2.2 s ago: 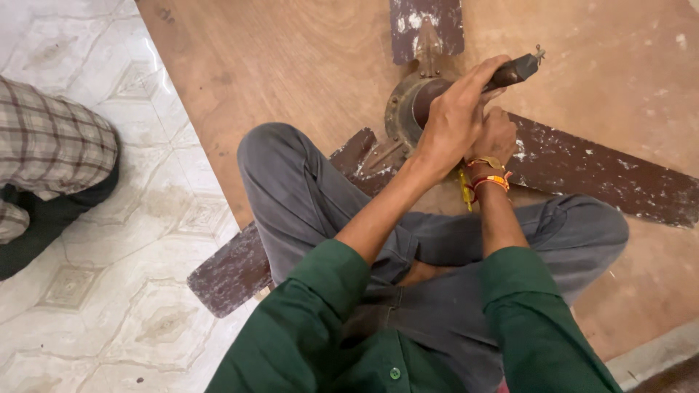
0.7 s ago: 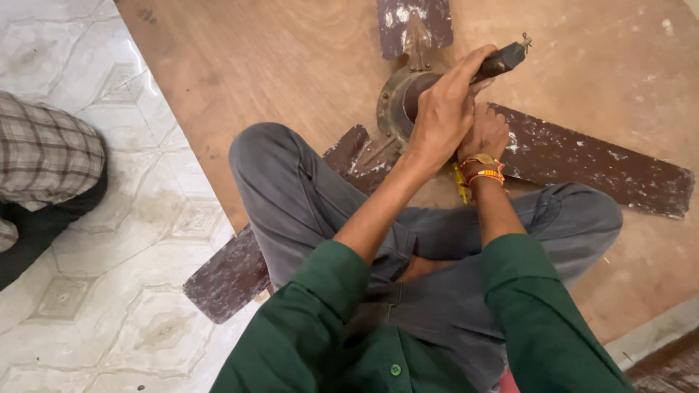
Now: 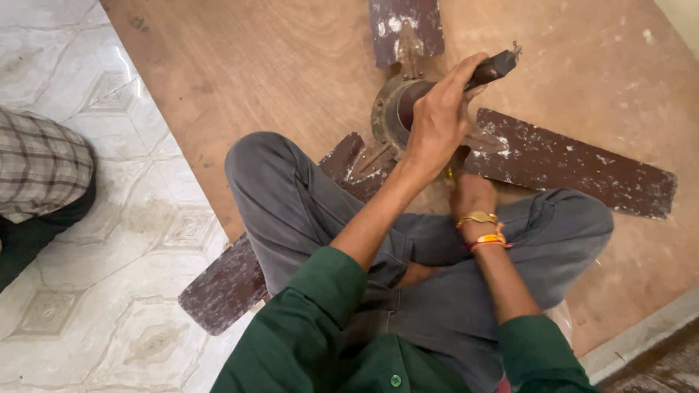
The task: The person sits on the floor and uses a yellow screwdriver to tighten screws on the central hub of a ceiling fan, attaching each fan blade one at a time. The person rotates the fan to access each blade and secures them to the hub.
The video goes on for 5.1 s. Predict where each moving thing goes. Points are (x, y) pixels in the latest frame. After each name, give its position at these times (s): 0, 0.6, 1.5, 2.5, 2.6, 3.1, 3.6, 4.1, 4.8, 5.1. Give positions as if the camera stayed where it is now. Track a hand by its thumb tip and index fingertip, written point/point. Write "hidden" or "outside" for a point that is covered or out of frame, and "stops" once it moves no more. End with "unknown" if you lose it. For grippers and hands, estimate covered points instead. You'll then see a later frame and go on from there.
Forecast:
yellow screwdriver: (450, 175) (486, 156) (497, 135) (489, 135) (488, 136) (486, 140) (487, 139) (490, 134) (482, 140) (490, 137)
right hand: (459, 189)/(459, 184) (494, 151)/(508, 137) (505, 136)/(516, 126) (496, 138)/(504, 116) (494, 133)/(500, 116) (492, 138)/(500, 115) (491, 136)/(503, 113) (493, 136)/(505, 116) (484, 138)/(501, 115) (499, 137)/(508, 116)

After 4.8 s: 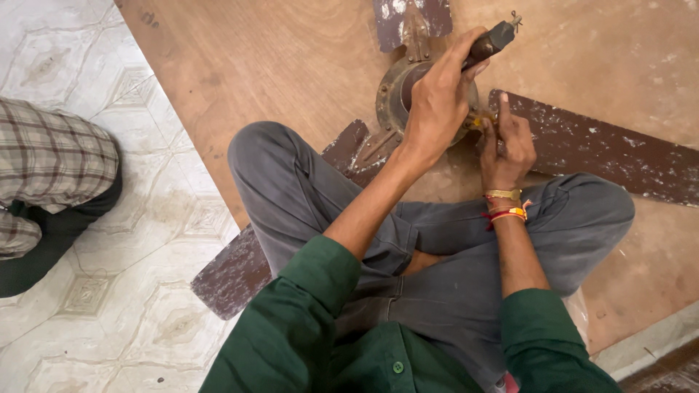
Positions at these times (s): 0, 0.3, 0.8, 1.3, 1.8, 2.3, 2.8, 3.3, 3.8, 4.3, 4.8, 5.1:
right hand: (486, 119)/(504, 93) (502, 118)/(511, 94) (501, 131)/(499, 97) (508, 124)/(504, 97) (491, 118)/(511, 93) (499, 119)/(508, 94) (499, 121)/(503, 95) (494, 120)/(498, 101) (500, 128)/(496, 103) (492, 121)/(503, 95) stops

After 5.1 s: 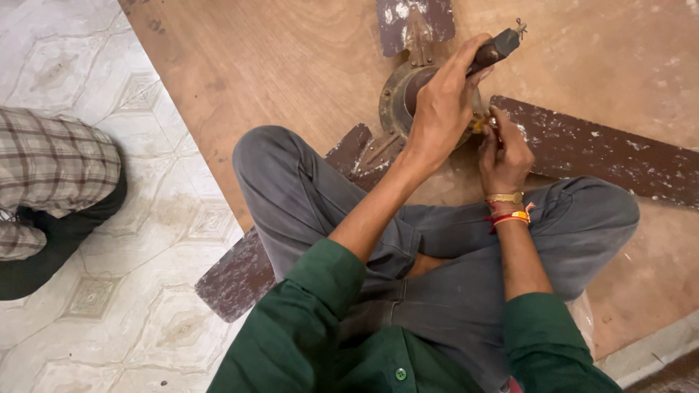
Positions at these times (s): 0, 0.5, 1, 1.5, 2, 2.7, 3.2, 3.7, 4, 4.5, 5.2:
yellow screwdriver: (479, 127) (478, 125) (479, 128) (479, 127) (502, 116) (499, 113) (496, 111) (493, 110) (495, 111) (489, 109) (494, 105)
right hand: (492, 126)/(497, 105) (492, 121)/(500, 110) (490, 127)/(494, 107) (491, 122)/(496, 112) (527, 111)/(531, 101) (521, 108)/(524, 99) (513, 114)/(517, 92) (507, 111)/(516, 98) (512, 111)/(515, 98) (499, 105)/(509, 89) (508, 102)/(514, 83)

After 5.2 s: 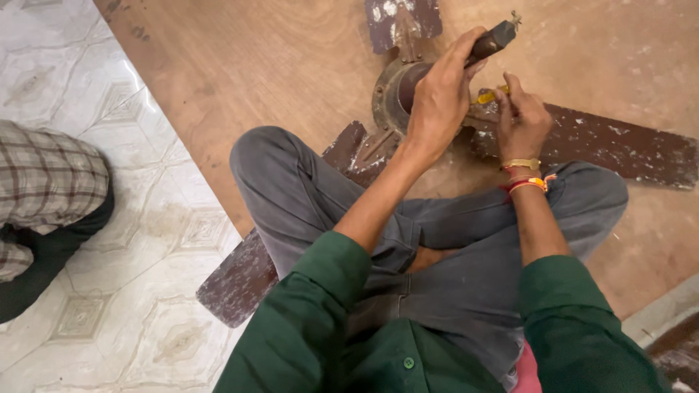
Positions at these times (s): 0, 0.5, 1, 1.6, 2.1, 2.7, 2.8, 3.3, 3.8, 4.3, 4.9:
right hand: (500, 94)/(506, 76) (492, 89)/(506, 89) (499, 90)/(497, 63) (495, 89)/(495, 74) (491, 88)/(502, 70) (489, 87)/(493, 72) (493, 91)/(496, 70) (489, 84)/(499, 68) (484, 86)/(493, 70) (486, 87)/(495, 78) (491, 86)/(490, 69)

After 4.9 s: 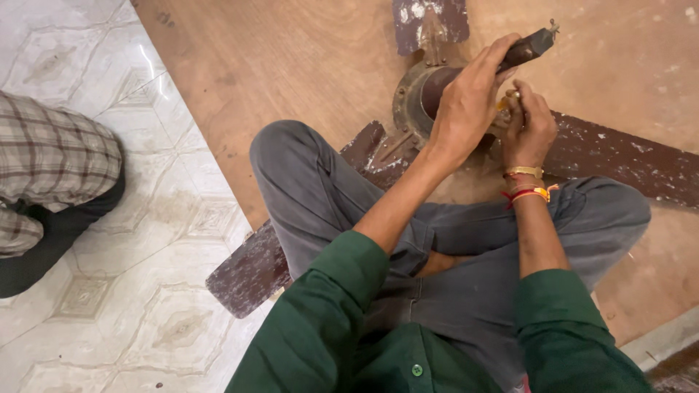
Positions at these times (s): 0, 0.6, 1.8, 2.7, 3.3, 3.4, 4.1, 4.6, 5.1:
right hand: (516, 98)/(516, 81) (520, 100)/(521, 90) (510, 101)/(515, 83) (510, 99)/(512, 82) (497, 87)/(511, 104) (507, 83)/(519, 103) (493, 117)/(504, 104) (504, 107)/(507, 107) (499, 109)/(509, 114)

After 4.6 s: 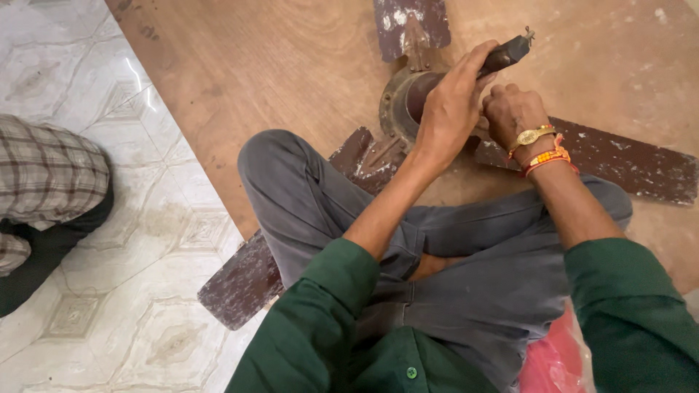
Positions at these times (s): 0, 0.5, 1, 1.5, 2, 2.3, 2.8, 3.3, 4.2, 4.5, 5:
brown three-blade ceiling fan: (425, 105) (424, 106) (422, 106) (423, 106) (424, 106) (423, 105) (423, 103) (423, 103) (442, 116) (444, 124) (444, 124)
yellow screwdriver: hidden hidden hidden hidden hidden hidden hidden hidden (472, 178) (470, 205) (472, 197)
left hand: (482, 80)/(486, 42) (487, 78)/(488, 41) (481, 81)/(485, 41) (481, 77)/(481, 41) (483, 74)/(482, 38) (478, 80)/(485, 40) (471, 82)/(485, 40) (471, 80)/(486, 38) (502, 90)/(493, 39) (453, 148)/(426, 92) (255, 350)/(267, 381)
right hand: (492, 112)/(495, 112) (487, 114)/(497, 118) (483, 107)/(501, 107) (491, 116)/(500, 104) (491, 118)/(485, 116) (486, 112)/(493, 113) (480, 102)/(483, 100) (472, 99)/(480, 97) (460, 169)/(464, 179) (481, 158)/(479, 182) (514, 161)/(498, 172)

